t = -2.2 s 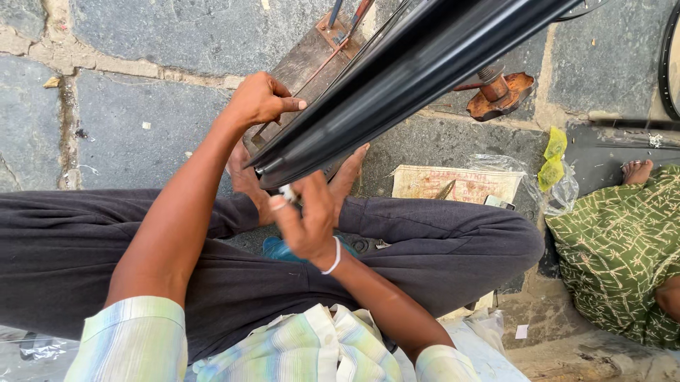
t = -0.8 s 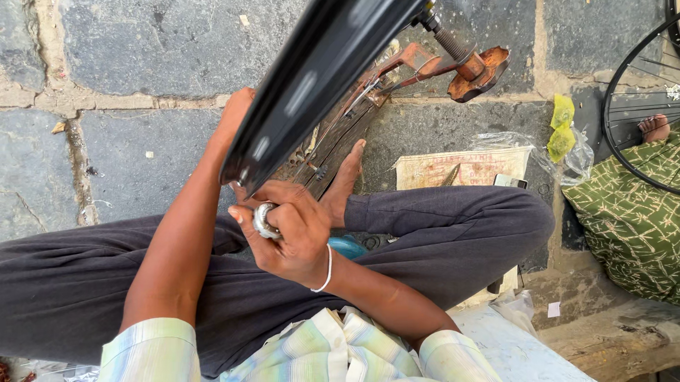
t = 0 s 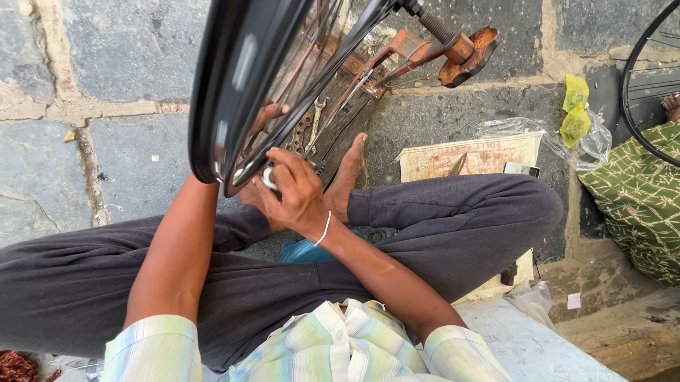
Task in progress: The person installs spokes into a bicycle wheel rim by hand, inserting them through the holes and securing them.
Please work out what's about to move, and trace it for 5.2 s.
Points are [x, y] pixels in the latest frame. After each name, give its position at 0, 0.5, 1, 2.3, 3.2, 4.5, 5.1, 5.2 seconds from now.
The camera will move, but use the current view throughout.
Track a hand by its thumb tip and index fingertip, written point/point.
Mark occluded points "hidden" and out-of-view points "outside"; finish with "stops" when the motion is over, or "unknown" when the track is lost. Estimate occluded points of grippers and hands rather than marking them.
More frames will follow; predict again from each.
black spoked bicycle wheel: [287, 74] [292, 75] [297, 76] [477, 53] [424, 6] [363, 29] [365, 24] [373, 27]
round silver spoke wrench: [270, 178] [271, 184] [331, 172] [349, 137] [320, 82] [259, 133] [316, 104] [279, 123]
left hand: [268, 115]/[260, 120] [268, 113]/[262, 118] [267, 108]/[262, 113] [329, 184]/[297, 94] [315, 165]/[290, 80] [205, 153]/[206, 135] [214, 145]/[200, 101] [209, 142]/[200, 103]
right hand: [256, 178]/[275, 178] [254, 173]/[271, 183] [323, 177]/[329, 172] [341, 143]/[369, 114] [305, 136]/[346, 82] [263, 180]/[246, 107] [300, 122]/[316, 82] [297, 166]/[312, 97]

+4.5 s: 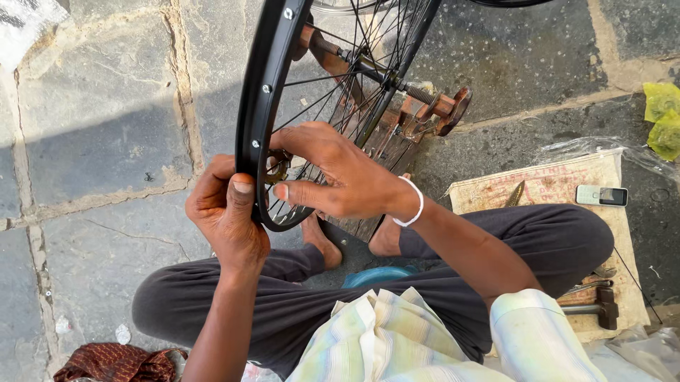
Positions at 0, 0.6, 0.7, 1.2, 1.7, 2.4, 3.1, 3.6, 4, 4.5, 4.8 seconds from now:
round silver spoke wrench: [276, 166] [303, 144] [277, 157] [275, 155] [277, 149] [287, 152] [292, 114] [275, 136] [284, 128] [280, 130] [279, 119]
left hand: [242, 177]/[253, 171] [246, 172]/[250, 154] [243, 172]/[249, 155] [244, 163]/[251, 149] [245, 161]/[251, 149] [258, 161]/[256, 140] [235, 136]/[242, 139] [244, 146]/[249, 145] [254, 142]/[269, 134] [250, 133]/[242, 122] [245, 115]/[232, 94]
right hand: [282, 192]/[267, 152] [298, 156]/[296, 132] [297, 182]/[288, 141] [278, 146]/[283, 143] [291, 184]/[278, 131] [283, 156]/[285, 136] [291, 134]/[291, 100] [266, 176]/[255, 137] [279, 148]/[280, 122] [275, 135]/[280, 117] [290, 131]/[285, 107]

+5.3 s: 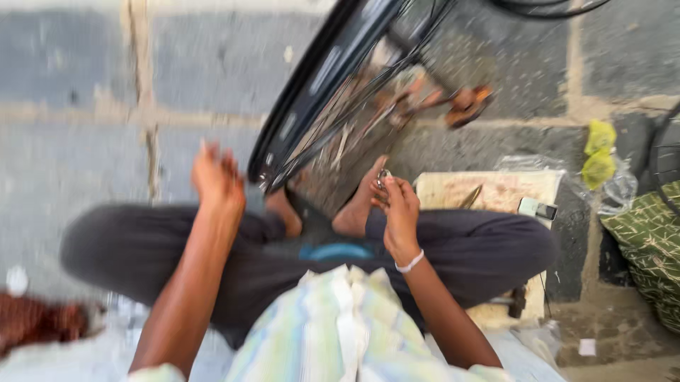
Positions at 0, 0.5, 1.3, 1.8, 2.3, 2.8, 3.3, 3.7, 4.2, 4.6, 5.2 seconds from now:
black spoked bicycle wheel: [345, 80] [353, 82] [353, 74] [363, 66] [346, 67] [325, 65] [346, 45] [353, 47] [371, 47] [364, 39] [388, 48]
round silver spoke wrench: [382, 178] [370, 183] [289, 181] [288, 184] [284, 182] [293, 143] [278, 102] [286, 88] [298, 88] [292, 78] [314, 92]
left hand: [205, 126]/[230, 132] [299, 118]/[302, 112] [310, 119]/[305, 113] [317, 120]/[307, 114] [314, 114]/[306, 111] [294, 55]/[294, 50] [248, 112]/[248, 103] [256, 103]/[264, 89] [275, 69]/[269, 55] [253, 87]/[263, 88] [286, 83]/[284, 65]
right hand: [388, 183]/[381, 185] [375, 181]/[371, 184] [272, 184]/[291, 180] [272, 175]/[281, 170] [270, 179]/[293, 186] [292, 163]/[301, 137] [268, 130]/[274, 84] [267, 121]/[288, 95] [284, 76]/[285, 40] [289, 110]/[291, 61] [291, 71]/[312, 51]

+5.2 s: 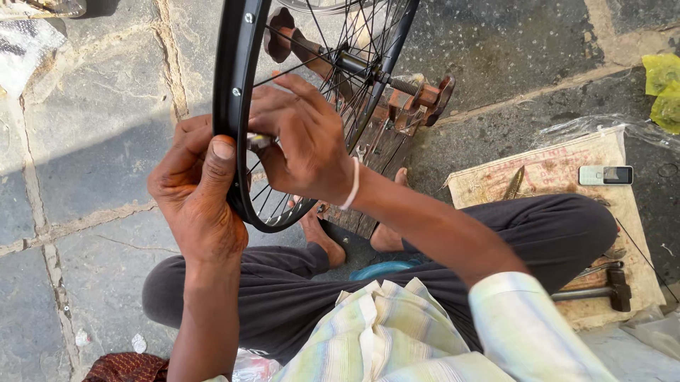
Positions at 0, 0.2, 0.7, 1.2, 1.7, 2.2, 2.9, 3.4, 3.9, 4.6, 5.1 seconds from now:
black spoked bicycle wheel: [308, 85] [297, 84] [322, 104] [349, 88] [363, 73] [357, 80] [316, 121] [329, 122] [290, 122] [306, 71] [297, 70]
round silver spoke wrench: [259, 140] [251, 117] [398, 172] [404, 194] [369, 179] hidden hidden hidden [334, 181] [261, 140] [250, 134]
left hand: [226, 142]/[229, 127] [213, 106]/[214, 93] [225, 192]/[256, 186] [320, 160]/[312, 162] [318, 157]/[319, 156] [315, 143]/[314, 143] [297, 223]/[277, 200] [306, 213]/[284, 190] [267, 221]/[233, 192] [260, 168]/[233, 143] [258, 171]/[236, 133]
right hand: [239, 130]/[239, 111] [246, 124]/[246, 101] [404, 172]/[402, 175] [407, 186]/[404, 194] [366, 181]/[373, 187] [347, 161]/[369, 175] [350, 163]/[371, 177] [355, 163]/[374, 179] [333, 195]/[339, 181] [260, 146]/[248, 126] [263, 157]/[256, 122]

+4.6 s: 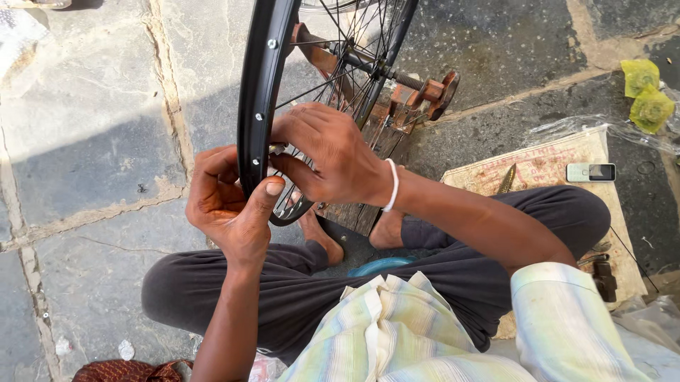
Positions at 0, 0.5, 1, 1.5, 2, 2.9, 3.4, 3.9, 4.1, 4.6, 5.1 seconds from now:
black spoked bicycle wheel: [322, 85] [313, 85] [319, 84] [327, 84] [295, 129] [317, 134] [321, 131] [308, 134] [307, 125] [309, 114] [296, 135]
round silver spoke wrench: [276, 150] [268, 145] [272, 134] [281, 142] [347, 78] hidden hidden [347, 178] [295, 197] [275, 173] [312, 169]
left hand: [277, 178]/[250, 153] [275, 181]/[253, 143] [277, 173]/[257, 136] [278, 164]/[254, 137] [257, 165]/[217, 111] [310, 215]/[294, 196] [308, 205]/[299, 197] [288, 228]/[255, 202] [294, 218]/[263, 190] [278, 202]/[254, 174] [272, 192]/[253, 148]
right hand: [275, 156]/[265, 137] [279, 167]/[274, 134] [269, 171]/[270, 144] [261, 139]/[275, 112] [347, 114]/[347, 96] [350, 161]/[371, 183] [349, 162]/[371, 185] [344, 192]/[352, 182] [302, 206]/[294, 188] [278, 185]/[261, 148] [259, 172]/[260, 144]

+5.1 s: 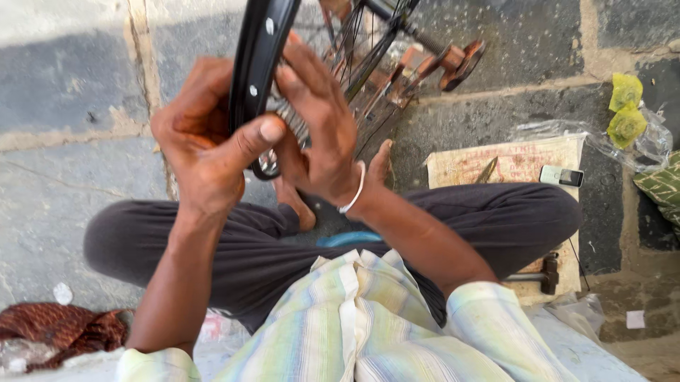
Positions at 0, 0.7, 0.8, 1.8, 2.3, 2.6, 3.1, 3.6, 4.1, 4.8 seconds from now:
black spoked bicycle wheel: [313, 64] [257, 142] [257, 142] [257, 142] [257, 142] [285, 114] [314, 86] [361, 78] [372, 76] [336, 94]
round silver spoke wrench: [313, 116] [348, 123] [354, 135] [369, 185] [357, 182] [350, 180] [340, 177] [366, 177] [358, 163] hidden
left hand: [277, 125]/[258, 70] [326, 272]/[324, 268] [326, 270]/[320, 259] [340, 305]/[339, 288] [334, 298]/[342, 278] [312, 212]/[307, 211] [278, 101]/[277, 100] [308, 124]/[306, 125] [315, 115]/[307, 117] [266, 57]/[272, 65]
right hand: [263, 99]/[277, 59] [351, 135]/[354, 127] [358, 143]/[358, 140] [376, 187]/[370, 191] [400, 100]/[386, 90] unknown

